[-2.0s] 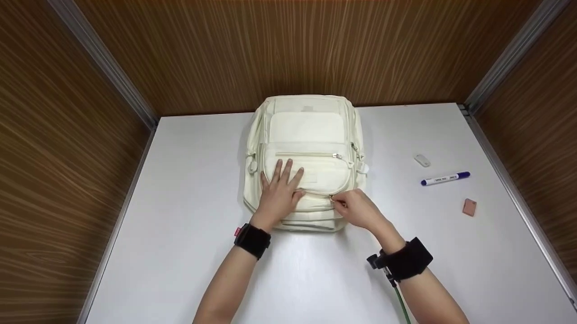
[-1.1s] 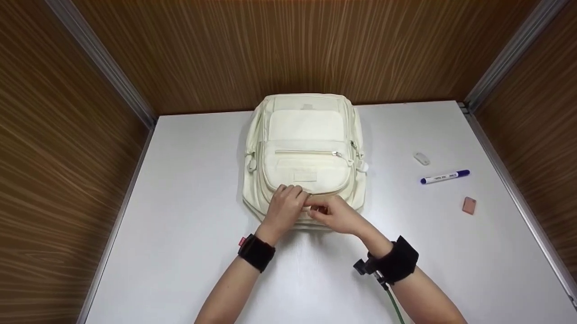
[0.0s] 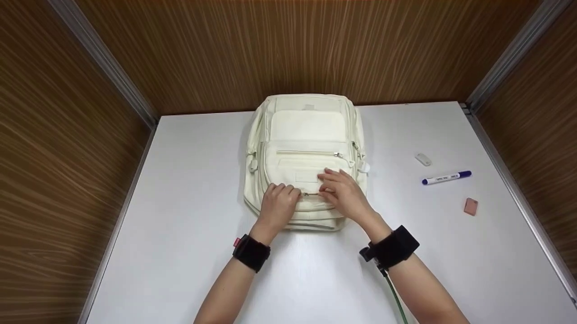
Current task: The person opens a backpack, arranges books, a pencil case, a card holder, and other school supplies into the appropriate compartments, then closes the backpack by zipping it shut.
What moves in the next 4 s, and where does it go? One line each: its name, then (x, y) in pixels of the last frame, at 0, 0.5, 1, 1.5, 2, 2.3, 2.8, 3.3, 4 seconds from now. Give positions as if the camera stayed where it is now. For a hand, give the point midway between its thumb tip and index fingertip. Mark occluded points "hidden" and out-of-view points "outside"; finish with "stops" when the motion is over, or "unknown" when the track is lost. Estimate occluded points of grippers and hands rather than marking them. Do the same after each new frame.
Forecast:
left hand: (305, 192) (289, 192) (278, 188) (278, 189) (272, 185) (269, 179) (267, 168) (267, 156) (269, 150)

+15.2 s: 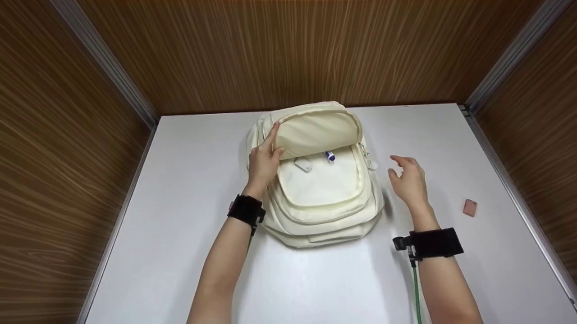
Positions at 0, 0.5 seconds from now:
right hand: (395, 160) (433, 175)

